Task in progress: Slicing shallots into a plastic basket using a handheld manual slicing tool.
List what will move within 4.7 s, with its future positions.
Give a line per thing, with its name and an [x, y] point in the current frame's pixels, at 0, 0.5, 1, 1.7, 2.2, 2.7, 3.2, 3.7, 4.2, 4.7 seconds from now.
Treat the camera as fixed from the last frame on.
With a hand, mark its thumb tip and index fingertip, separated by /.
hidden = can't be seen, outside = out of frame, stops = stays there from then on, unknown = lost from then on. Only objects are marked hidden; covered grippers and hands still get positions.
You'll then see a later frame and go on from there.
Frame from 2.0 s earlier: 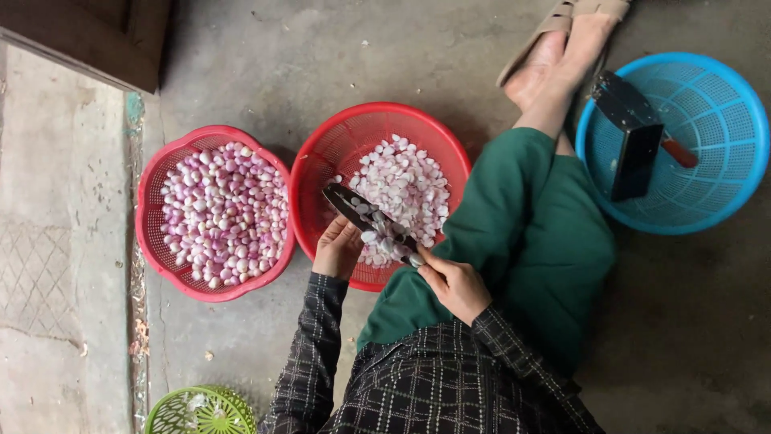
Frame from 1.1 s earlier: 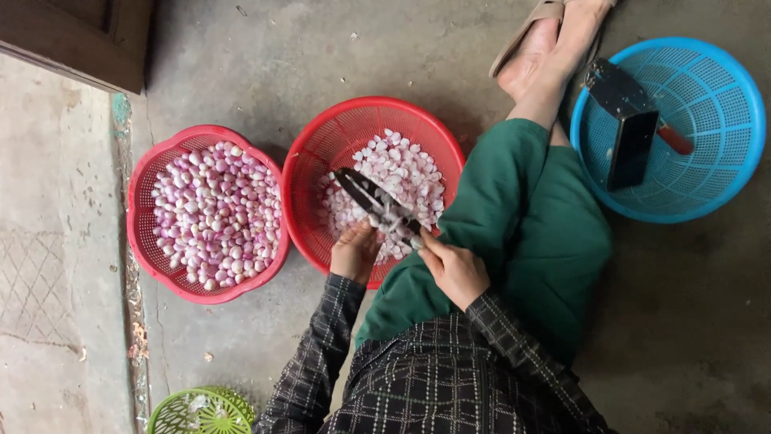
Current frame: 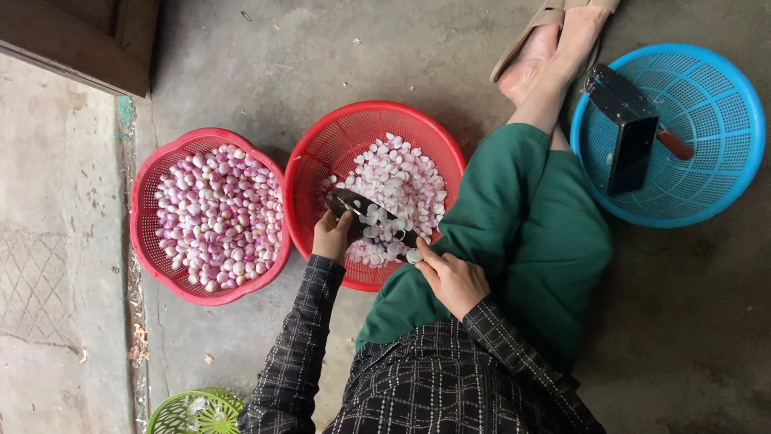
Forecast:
left hand: [350, 210]/[348, 208] [350, 208]/[346, 204] [353, 219]/[352, 211] [276, 194]/[267, 185] [347, 224]/[348, 214] [352, 221]/[349, 219] [361, 226]/[362, 223] [352, 211]/[353, 214] [351, 213]/[348, 209] [353, 215]/[346, 209]

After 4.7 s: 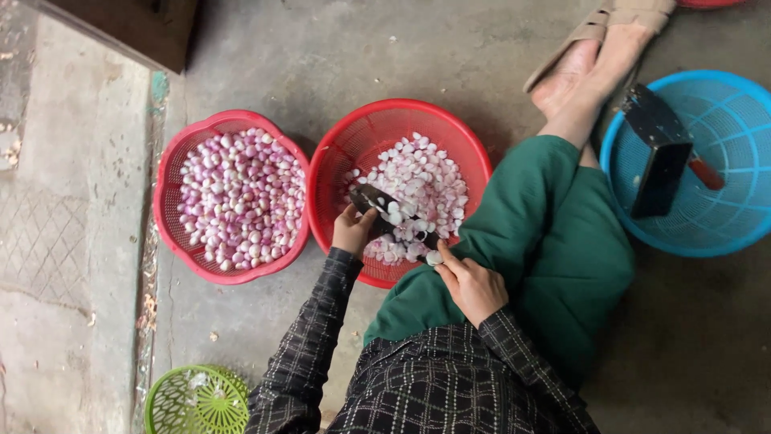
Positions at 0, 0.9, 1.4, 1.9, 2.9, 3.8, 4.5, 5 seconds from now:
black handheld slicer: [393, 217] [404, 213] [403, 215] [400, 214] [390, 215] [379, 225] [392, 214] [393, 212]
peeled shallot: hidden hidden hidden [302, 200] [373, 225] [368, 235] hidden hidden
left hand: [373, 209]/[366, 203] [309, 191]/[302, 187] [308, 196]/[306, 183] [295, 202]/[294, 190] [370, 226]/[367, 221] [366, 223]/[365, 219] [376, 229]/[376, 223] [352, 233]/[354, 229]
right hand: [437, 270]/[437, 243] [446, 268]/[447, 242] [446, 269]/[446, 243] [443, 270]/[442, 246] [434, 271]/[431, 248] [429, 276]/[425, 253] [433, 269]/[431, 248] [436, 268]/[434, 247]

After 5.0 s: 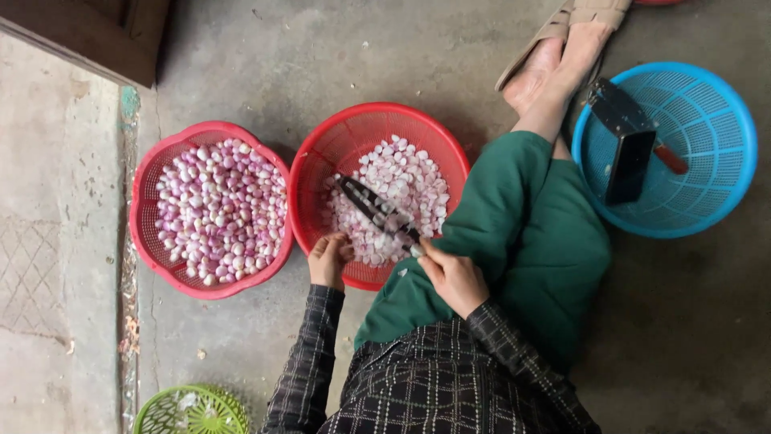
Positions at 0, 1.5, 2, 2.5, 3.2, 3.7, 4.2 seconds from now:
black handheld slicer: [378, 212] [374, 224] [376, 219] [376, 222] [374, 224] [374, 224] [394, 215]
left hand: [340, 237]/[342, 233] [358, 222]/[357, 219] [342, 212]/[353, 218] [358, 217]/[350, 210] [355, 218]/[348, 212] [356, 217]/[344, 208] [355, 229]/[354, 215]
right hand: [423, 264]/[420, 244] [421, 272]/[416, 248] [422, 267]/[420, 244] [421, 269]/[420, 244] [420, 269]/[419, 244] [419, 269]/[419, 244] [434, 269]/[435, 256]

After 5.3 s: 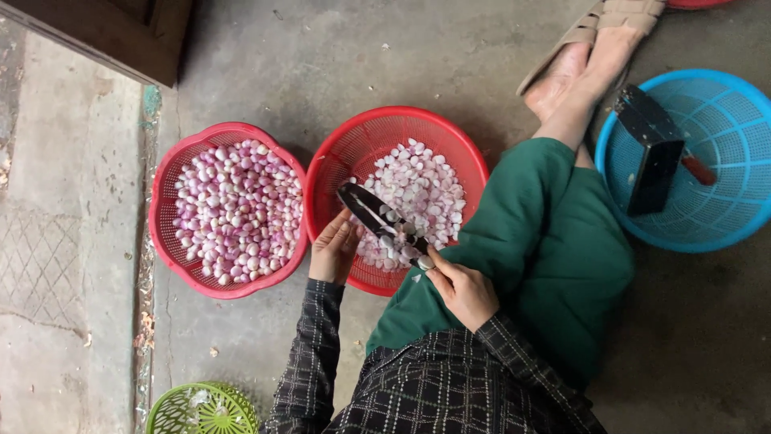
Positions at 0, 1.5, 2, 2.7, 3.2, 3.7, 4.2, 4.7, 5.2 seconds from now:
black handheld slicer: [382, 221] [386, 223] [388, 224] [397, 211] [364, 226] [365, 232] [377, 220] stops
left hand: [347, 226]/[345, 212] [366, 217]/[362, 216] [368, 220]/[357, 209] [280, 165]/[271, 160] [343, 225]/[340, 214] [354, 231]/[353, 227] [347, 211]/[353, 225] [354, 212]/[355, 211] [358, 213]/[351, 208]

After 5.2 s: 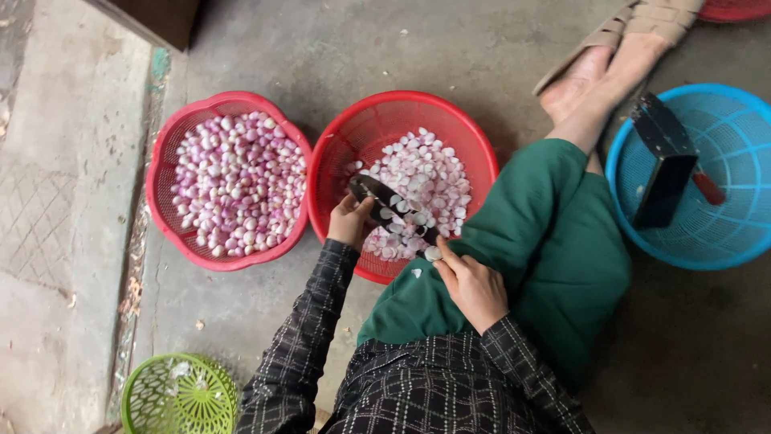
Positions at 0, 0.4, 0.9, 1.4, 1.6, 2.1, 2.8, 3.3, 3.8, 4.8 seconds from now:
black handheld slicer: [393, 210] [413, 202] [409, 206] [410, 205] [410, 205] [392, 210] [395, 210] [401, 206] [399, 211] [414, 200]
peeled shallot: hidden hidden hidden hidden [281, 185] [379, 220] hidden hidden hidden hidden
left hand: [371, 198]/[364, 192] [342, 201]/[350, 198] [303, 183]/[299, 176] [299, 186]/[295, 176] [292, 181]/[289, 170] [371, 213]/[371, 213] [375, 206]/[373, 205] [358, 189]/[374, 191] [369, 195]/[371, 194] [346, 196]/[351, 186]
right hand: [435, 267]/[436, 238] [449, 264]/[451, 238] [445, 265]/[448, 240] [448, 264]/[449, 238] [449, 264]/[449, 239] [440, 267]/[438, 242] [441, 267]/[439, 241] [443, 262]/[443, 235] [441, 265]/[442, 238] [451, 262]/[453, 235]

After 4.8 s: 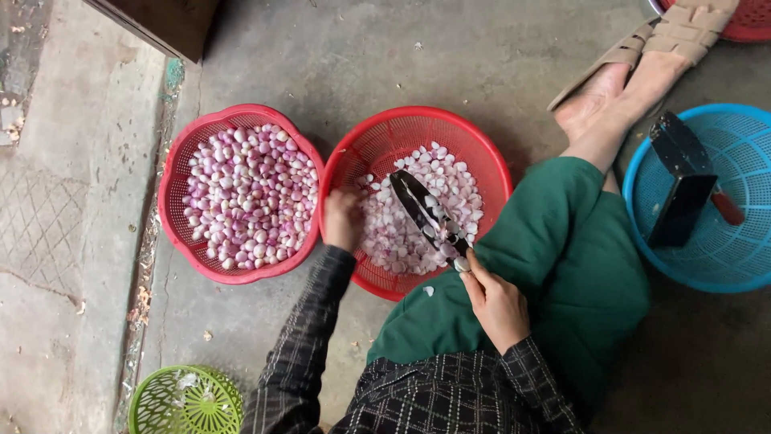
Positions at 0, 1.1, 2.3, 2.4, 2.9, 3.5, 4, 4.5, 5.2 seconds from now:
black handheld slicer: [428, 215] [427, 212] [404, 229] [412, 220] [413, 222] [410, 225] [410, 225] [409, 224] [421, 224]
left hand: [359, 207]/[364, 197] [321, 185]/[316, 178] [381, 220]/[385, 217] [384, 222]/[388, 219] [377, 207]/[385, 215] [383, 209]/[378, 205] [386, 215]/[376, 207] [390, 216]/[376, 205] [302, 169]/[299, 163]
right hand: [463, 279]/[466, 252] [462, 277]/[464, 250] [451, 283]/[447, 259] [452, 280]/[449, 257] [452, 279]/[454, 254] [450, 282]/[452, 255] [450, 281]/[452, 255] [449, 283]/[452, 255] [457, 285]/[460, 257]

